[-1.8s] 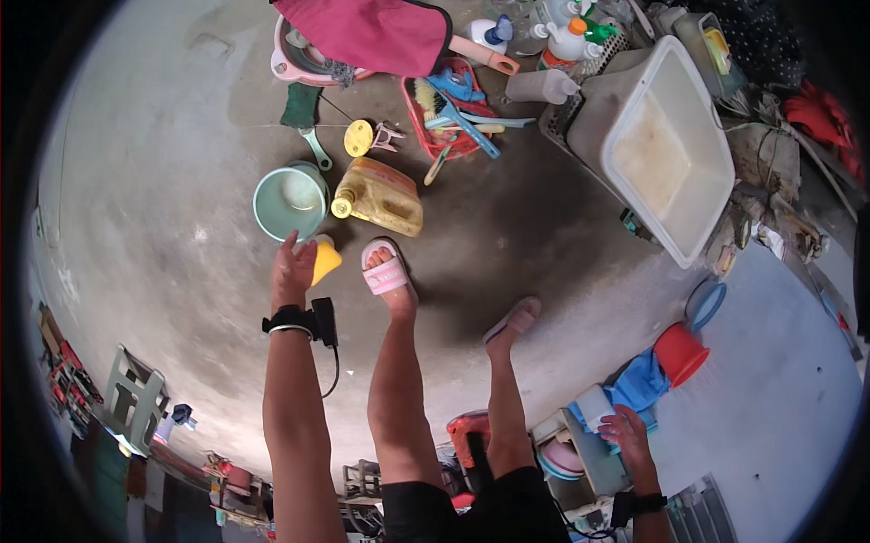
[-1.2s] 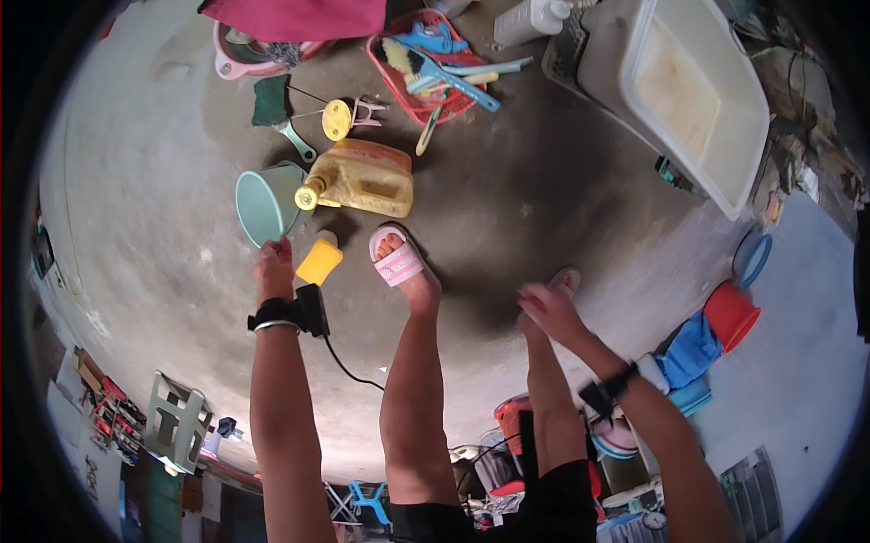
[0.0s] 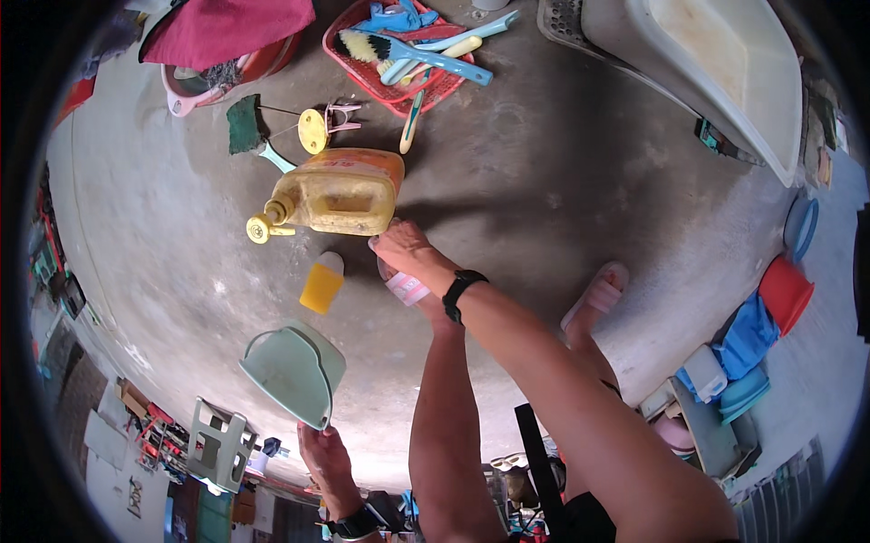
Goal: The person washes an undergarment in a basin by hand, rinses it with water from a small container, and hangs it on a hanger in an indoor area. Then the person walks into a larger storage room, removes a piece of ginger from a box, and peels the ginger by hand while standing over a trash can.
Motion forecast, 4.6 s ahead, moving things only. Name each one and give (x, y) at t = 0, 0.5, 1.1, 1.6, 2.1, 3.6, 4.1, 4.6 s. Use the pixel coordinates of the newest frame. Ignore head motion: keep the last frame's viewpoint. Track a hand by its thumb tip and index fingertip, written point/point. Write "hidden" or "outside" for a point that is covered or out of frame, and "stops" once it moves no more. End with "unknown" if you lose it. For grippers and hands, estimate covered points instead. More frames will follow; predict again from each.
small pale green bucket: (295, 372) (301, 379) (303, 378) (294, 392) (692, 342) (791, 324) (784, 312) (792, 315)
pink toothbrush: (380, 231) (395, 220) (444, 220) (413, 63) hidden hidden hidden hidden
left hand: (307, 421)/(310, 418) (319, 429)/(319, 424) (311, 432)/(317, 428) (318, 453)/(317, 445) (722, 433)/(737, 381) (833, 268)/(831, 254) (840, 221)/(837, 209) (827, 230)/(824, 224)
right hand: (376, 241)/(380, 236) (405, 234)/(406, 231) (460, 253)/(458, 242) (505, 201)/(494, 157) (716, 361)/(713, 348) (792, 329)/(791, 332) (785, 315)/(783, 318) (794, 328)/(791, 327)

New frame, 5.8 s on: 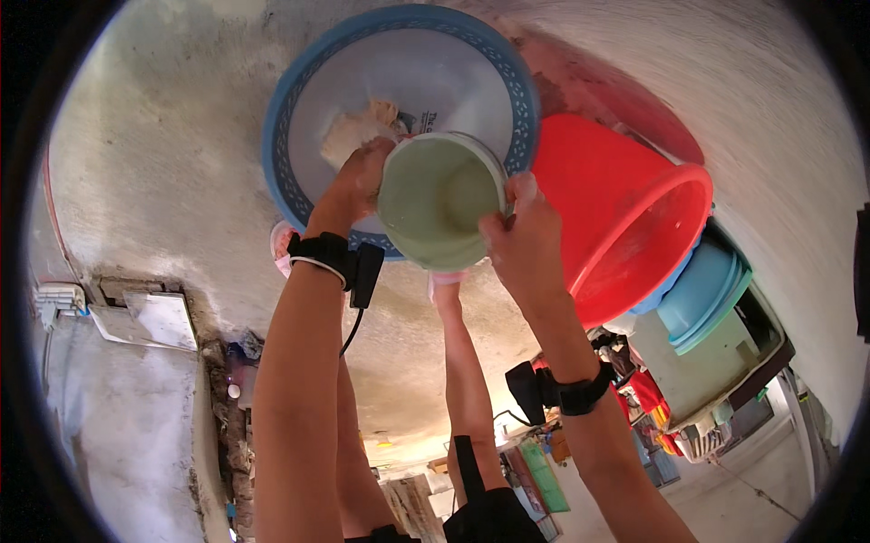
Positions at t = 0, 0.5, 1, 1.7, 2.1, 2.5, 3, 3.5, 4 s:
small pale green bucket: (442, 201) (431, 194) (401, 194) (415, 135) (479, 182) (175, 68) (206, 60) stops
beige undergarment: (356, 133) (356, 133) (356, 133) (356, 133) (356, 133) (356, 133) (369, 146) (385, 139) (396, 152)
left hand: (397, 144)/(413, 142) (391, 169)/(393, 148) (359, 189)/(366, 151) (429, 196)/(484, 178) (458, 243)/(495, 237) (151, 141)/(138, 119) (171, 125)/(178, 112) (358, 131)/(368, 140) (393, 148)/(400, 138)
right hand: (493, 210)/(508, 198) (480, 180)/(486, 151) (476, 164)/(457, 170) (422, 140)/(404, 132) (434, 153)/(415, 143) (419, 172)/(414, 163) (409, 176)/(398, 151) (400, 164)/(396, 141) (412, 147)/(417, 143)

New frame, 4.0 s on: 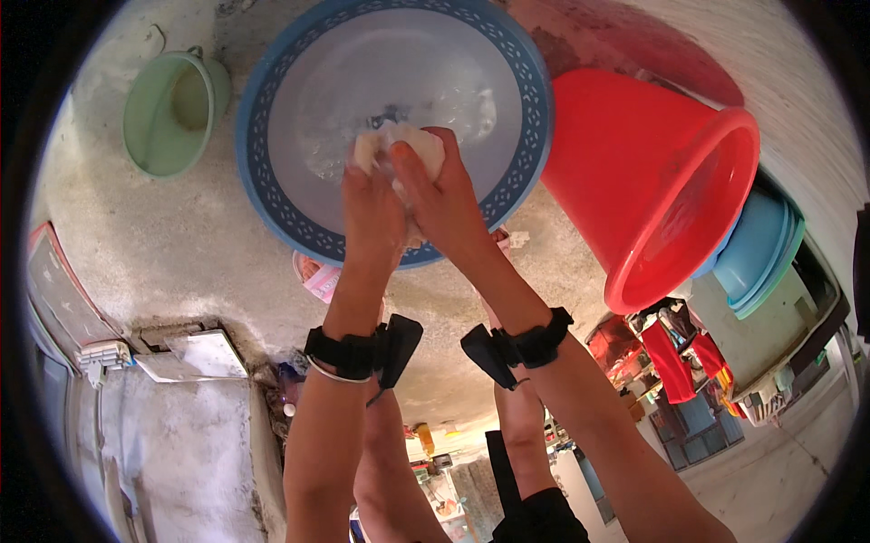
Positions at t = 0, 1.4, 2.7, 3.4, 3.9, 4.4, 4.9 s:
beige undergarment: (398, 151) (403, 113) (384, 148) (381, 144) (385, 104) (408, 172) (393, 108)
left hand: (388, 150)/(395, 136) (342, 148)/(325, 131) (226, 273)/(214, 252) (385, 204)/(388, 182) (366, 166)/(365, 121) (362, 190)/(361, 169) (369, 189)/(380, 154)
right hand: (404, 146)/(414, 138) (474, 105)/(482, 88) (557, 176)/(554, 161) (433, 182)/(425, 167) (427, 145)/(415, 112) (454, 161)/(443, 148) (436, 162)/(423, 135)

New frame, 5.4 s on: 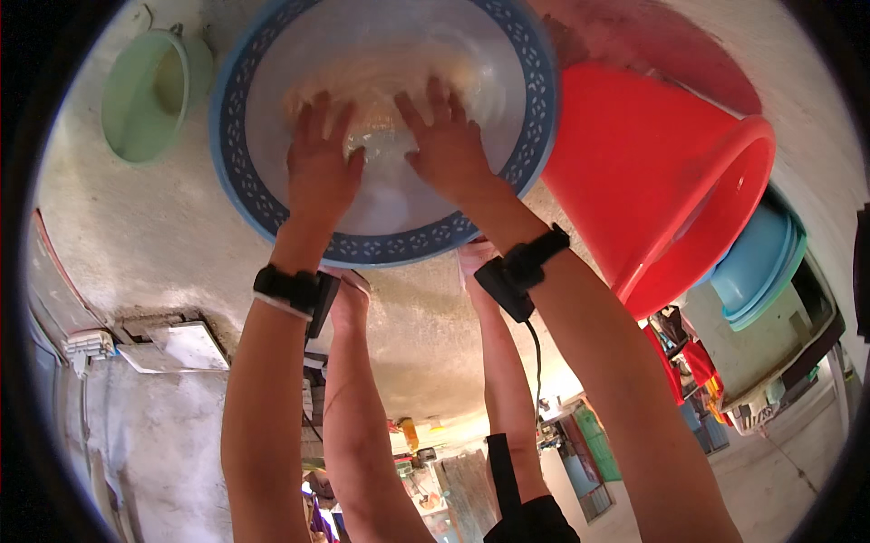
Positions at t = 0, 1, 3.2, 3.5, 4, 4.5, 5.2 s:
small pale green bucket: (155, 95) (155, 95) (183, 275) (333, 292) (338, 136) (421, 181) (691, 255)
beige undergarment: (377, 95) (400, 218) (536, 388) (594, 416) (594, 400) (634, 419) (728, 397)
left hand: (352, 148)/(354, 100) (370, 181)/(378, 160) (207, 322)/(209, 312) (285, 342)/(289, 337) (320, 182)/(306, 179) (370, 272)/(379, 258) (654, 259)/(640, 258)
right hand: (414, 145)/(409, 101) (433, 219)/(421, 191) (588, 392)/(580, 379) (628, 424)/(619, 413) (611, 414)/(609, 408) (650, 440)/(652, 429) (755, 422)/(744, 416)

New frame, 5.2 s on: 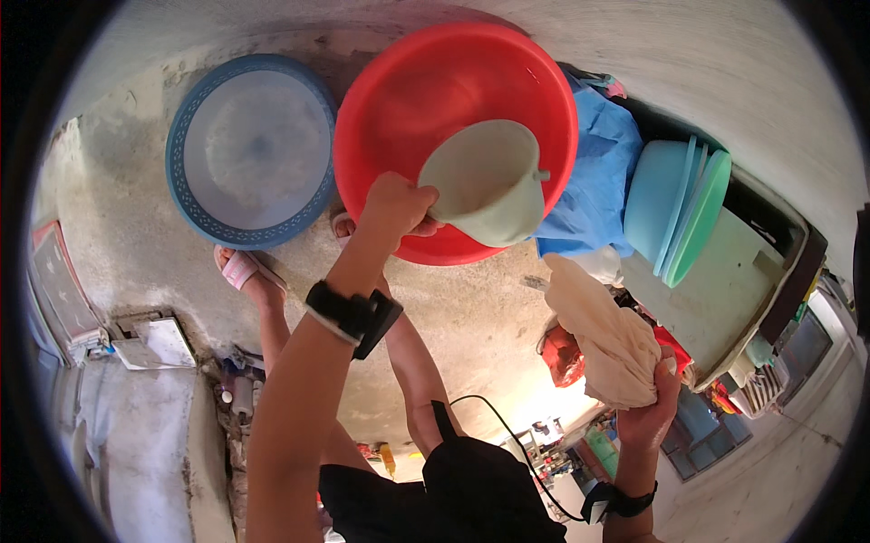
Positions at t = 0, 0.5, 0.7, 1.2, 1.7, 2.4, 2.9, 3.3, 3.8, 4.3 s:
small pale green bucket: (484, 182) (462, 162) (456, 160) (444, 173) (234, 191) (236, 175) (236, 177) (243, 175) (235, 169) (235, 170)
beige undergarment: (606, 334) (616, 324) (623, 320) (446, 255) (212, 187) (263, 150) (258, 158) (270, 168) (224, 161) (225, 166)
left hand: (430, 192)/(428, 200) (421, 178)/(419, 192) (417, 185)/(411, 188) (396, 231)/(377, 218) (215, 259)/(203, 258) (222, 217)/(212, 217) (220, 212)/(211, 211) (225, 207)/(216, 206) (219, 200)/(211, 201) (219, 202)/(211, 204)
right hand: (667, 363)/(649, 358) (691, 362)/(668, 344) (699, 361)/(678, 330) (538, 318)/(543, 295) (244, 242)/(217, 212) (268, 191)/(268, 185) (256, 198)/(254, 192) (275, 195)/(277, 187) (233, 174)/(229, 146) (234, 184)/(231, 174)

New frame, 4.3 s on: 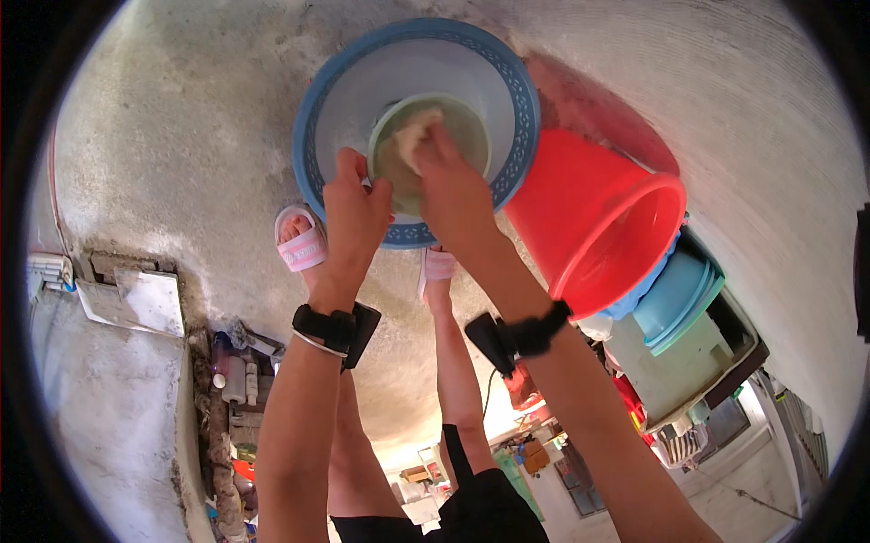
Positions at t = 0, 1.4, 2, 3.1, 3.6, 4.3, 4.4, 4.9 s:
small pale green bucket: (428, 153) (439, 149) (435, 153) (435, 160) (431, 171) (437, 179) (435, 178) (452, 173)
beige undergarment: (415, 140) (423, 134) (457, 173) (436, 139) (449, 178) (429, 169) (444, 175) (441, 144)
left hand: (381, 178)/(366, 174) (390, 170)/(376, 164) (384, 177)/(371, 172) (382, 180)/(369, 177) (382, 190)/(368, 185) (385, 198)/(371, 193) (383, 197)/(369, 191) (396, 192)/(381, 184)
right hand: (423, 171)/(419, 155) (451, 154)/(454, 143) (474, 221)/(490, 190) (419, 161)/(411, 139) (485, 237)/(481, 219) (446, 175)/(434, 161) (478, 208)/(466, 190) (432, 176)/(421, 151)

